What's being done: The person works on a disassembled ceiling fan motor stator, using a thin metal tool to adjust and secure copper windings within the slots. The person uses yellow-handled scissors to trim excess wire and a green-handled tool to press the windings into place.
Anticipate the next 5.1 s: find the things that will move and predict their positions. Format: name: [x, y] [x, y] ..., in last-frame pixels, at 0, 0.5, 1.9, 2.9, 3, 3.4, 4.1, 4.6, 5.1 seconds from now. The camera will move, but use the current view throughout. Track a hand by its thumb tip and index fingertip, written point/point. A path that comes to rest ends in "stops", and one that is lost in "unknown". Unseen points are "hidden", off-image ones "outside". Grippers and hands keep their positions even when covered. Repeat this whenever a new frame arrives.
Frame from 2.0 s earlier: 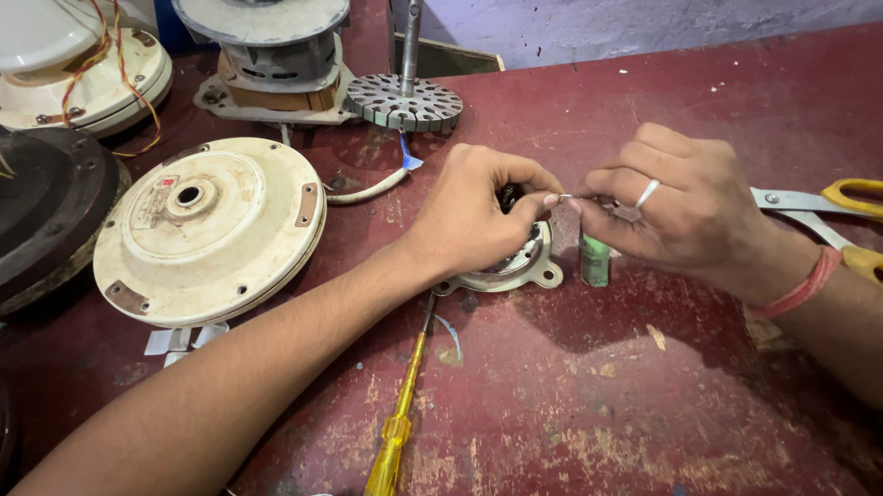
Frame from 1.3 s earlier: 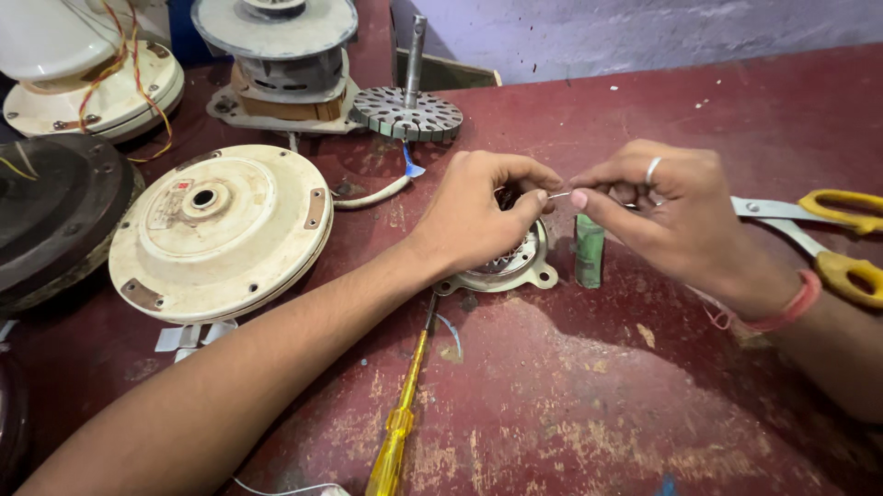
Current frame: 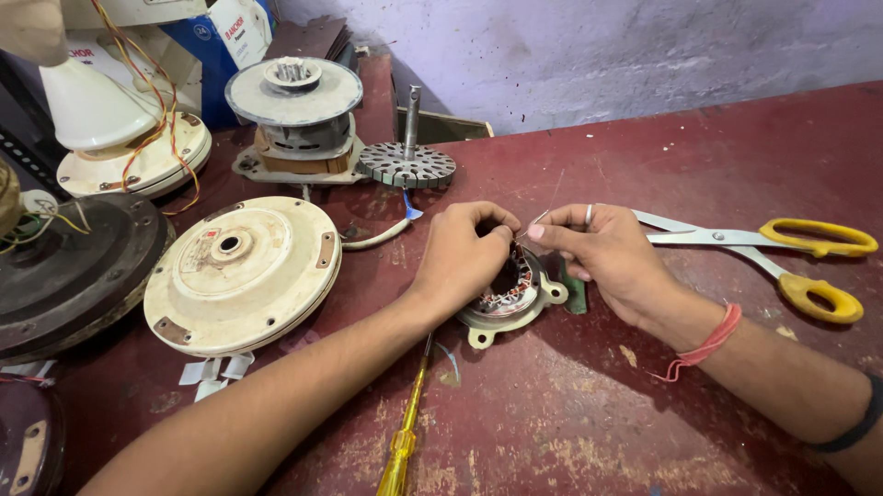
left hand: [502, 232]/[510, 234] [521, 239]/[521, 239] [521, 232]/[523, 232] [528, 233]/[532, 226] [528, 233]/[532, 226] [528, 233]/[532, 225] [529, 236]/[536, 228] [525, 241]/[540, 227] [527, 228]/[532, 208]
right hand: [536, 232]/[532, 235] [535, 230]/[534, 234] [546, 211]/[544, 207] [556, 201]/[551, 205] [557, 198]/[552, 203] [556, 201]/[557, 208] [555, 217]/[552, 200] [557, 228]/[551, 214] [554, 230]/[546, 211]

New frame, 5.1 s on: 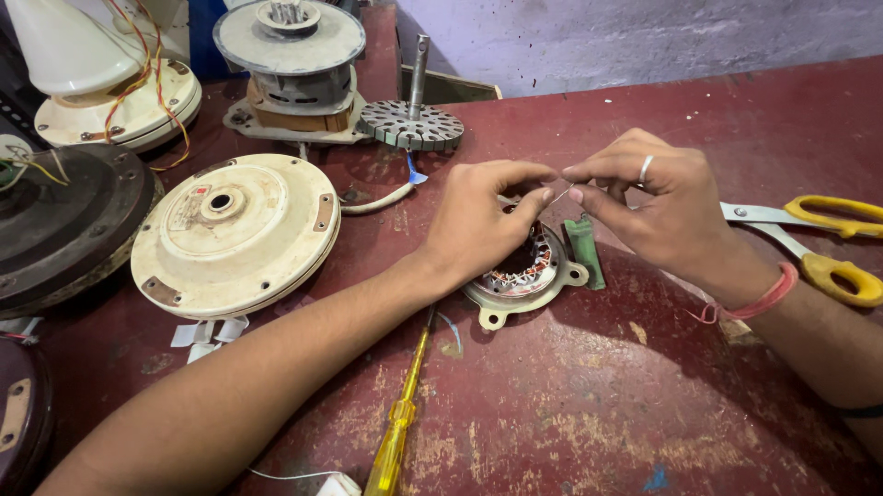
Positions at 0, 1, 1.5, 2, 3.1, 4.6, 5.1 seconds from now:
left hand: [549, 192]/[555, 170] [545, 207]/[526, 137] [546, 202]/[528, 149] [541, 217]/[551, 187] [535, 204]/[547, 209] [493, 145]/[517, 140] [551, 205]/[550, 199]
right hand: [578, 196]/[571, 173] [610, 152]/[607, 153] [576, 189]/[566, 187] [574, 183]/[568, 177] [582, 174]/[574, 167] [688, 139]/[698, 135] [649, 189]/[650, 183]

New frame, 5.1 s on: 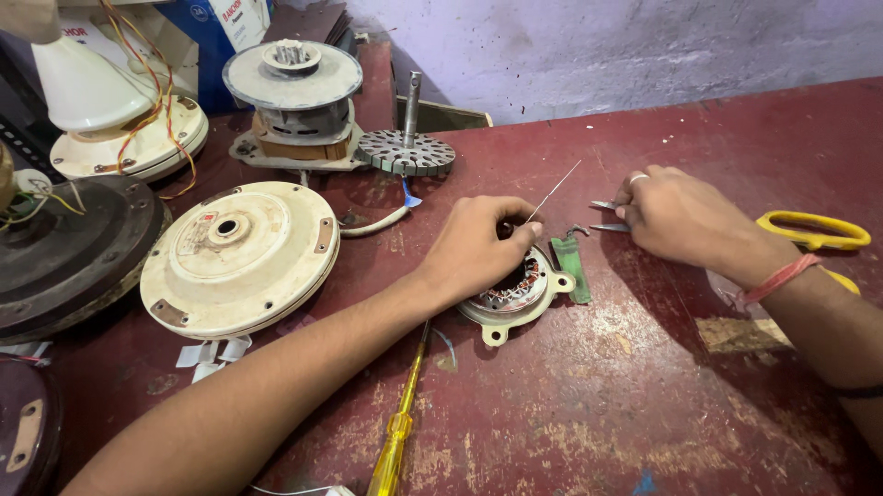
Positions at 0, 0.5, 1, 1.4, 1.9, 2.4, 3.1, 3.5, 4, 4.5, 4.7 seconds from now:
yellow-handled scissors: [759, 236] [772, 237] [702, 244] [711, 243] [712, 244] [711, 243] [734, 243] [705, 236] [790, 193] [702, 210] [698, 207]
left hand: [536, 227]/[535, 221] [536, 218]/[542, 215] [540, 220]/[544, 213] [538, 222]/[541, 221] [537, 221]/[545, 212] [538, 223]/[543, 218] [540, 219]/[542, 215] [539, 222]/[543, 219] [538, 217]/[541, 203] [544, 220]/[547, 215] [544, 220]/[552, 214]
right hand: [630, 208]/[630, 203] [591, 196]/[600, 197] [547, 210]/[551, 206] [554, 202]/[561, 199] [551, 205]/[555, 213] [552, 204]/[560, 213] [570, 203]/[586, 198] [555, 205]/[557, 209] [616, 156]/[632, 151] [569, 216]/[567, 194] [557, 220]/[559, 202]

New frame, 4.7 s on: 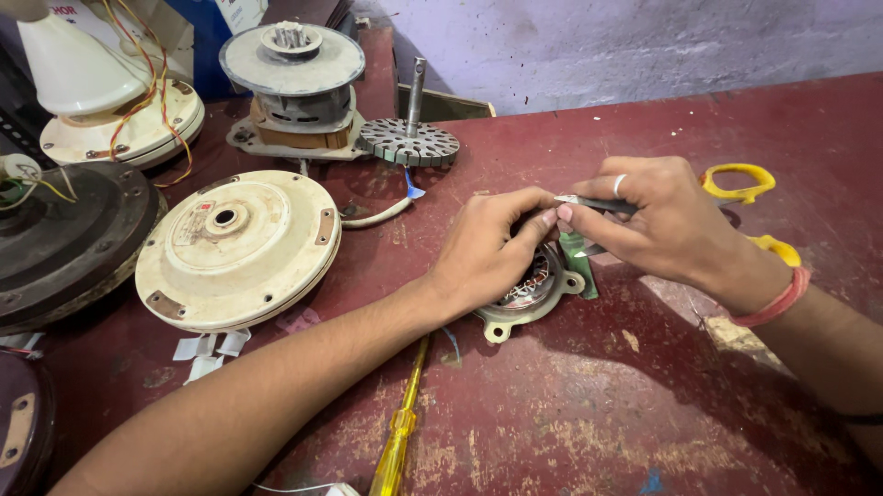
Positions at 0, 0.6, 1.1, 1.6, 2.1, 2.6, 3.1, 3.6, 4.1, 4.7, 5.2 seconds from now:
fan motor stator with copper windings: [515, 280] [515, 283] [535, 276] [508, 242] stops
yellow-handled scissors: [723, 204] [732, 169] [670, 194] [780, 188] [732, 219] [729, 221] [744, 247] [723, 246] [790, 228] [749, 234] [715, 239]
left hand: [554, 215]/[562, 208] [546, 229]/[559, 216] [580, 300]/[534, 232] [504, 260]/[516, 208] [543, 223]/[540, 217] [540, 222]/[540, 214] [539, 216]/[538, 206] [535, 217]/[537, 210] stops
right hand: [567, 215]/[570, 196] [717, 104]/[709, 120] [646, 163]/[640, 145] [610, 213]/[600, 183] [557, 220]/[558, 184] [569, 187]/[561, 182] [578, 187]/[582, 181] [559, 198]/[555, 190] [602, 174]/[604, 164] [658, 96]/[643, 107] [554, 200]/[549, 187]

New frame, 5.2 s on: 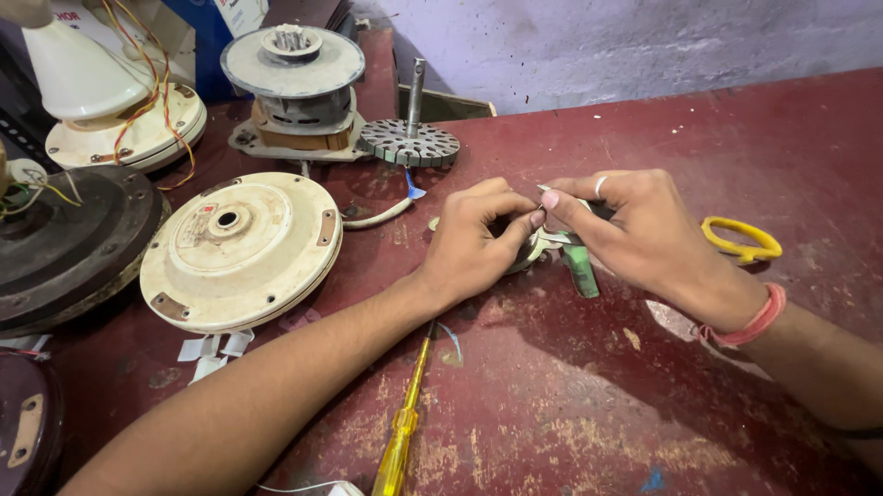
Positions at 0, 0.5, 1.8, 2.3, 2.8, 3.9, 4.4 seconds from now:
fan motor stator with copper windings: [508, 241] [510, 243] [483, 266] [494, 238] [506, 247] stops
yellow-handled scissors: [717, 238] [813, 305] [775, 244] [754, 235] [751, 231] [764, 227] [795, 199]
left hand: [533, 217]/[533, 210] [528, 217]/[539, 208] [494, 234]/[527, 215] [522, 186]/[516, 176] [550, 199]/[559, 183] [545, 203]/[557, 195] [545, 196]/[551, 190]
right hand: [556, 200]/[551, 187] [717, 93]/[692, 106] [609, 177]/[598, 155] [585, 190]/[587, 157] [592, 174]/[586, 159] [609, 164]/[595, 163] [620, 171]/[623, 163]

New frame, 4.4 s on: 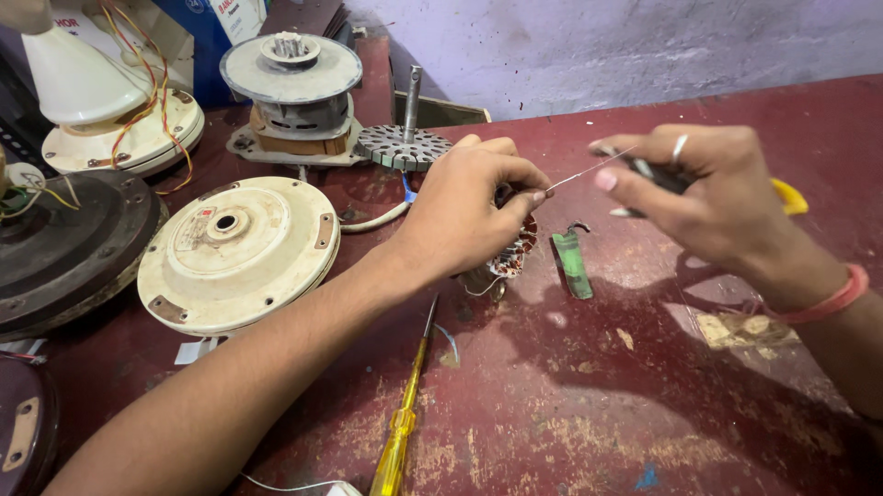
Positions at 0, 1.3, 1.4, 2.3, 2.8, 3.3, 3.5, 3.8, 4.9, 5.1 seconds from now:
fan motor stator with copper windings: [499, 245] [518, 244] [518, 245] [513, 261] [509, 263] [512, 266] [515, 265] [517, 262] [527, 263] [520, 239]
yellow-handled scissors: [778, 198] [747, 204] [744, 206] [710, 206] [735, 221] [722, 219] [749, 207] [657, 203] [740, 227] [730, 208]
left hand: [536, 197]/[542, 191] [542, 223]/[549, 193] [542, 221]/[547, 192] [541, 224]/[537, 211] [533, 229]/[532, 212] [532, 226]/[533, 207] [538, 232]/[538, 215] [535, 229]/[540, 216] [537, 263]/[548, 226] [500, 249]/[538, 211]
right hand: [609, 172]/[612, 165] [573, 227]/[571, 185] [566, 229]/[565, 183] [641, 149]/[638, 143] [562, 229]/[563, 200] [559, 219]/[552, 205] [579, 202]/[570, 192] [617, 145]/[609, 144] [584, 202]/[581, 190] [571, 231]/[573, 198]

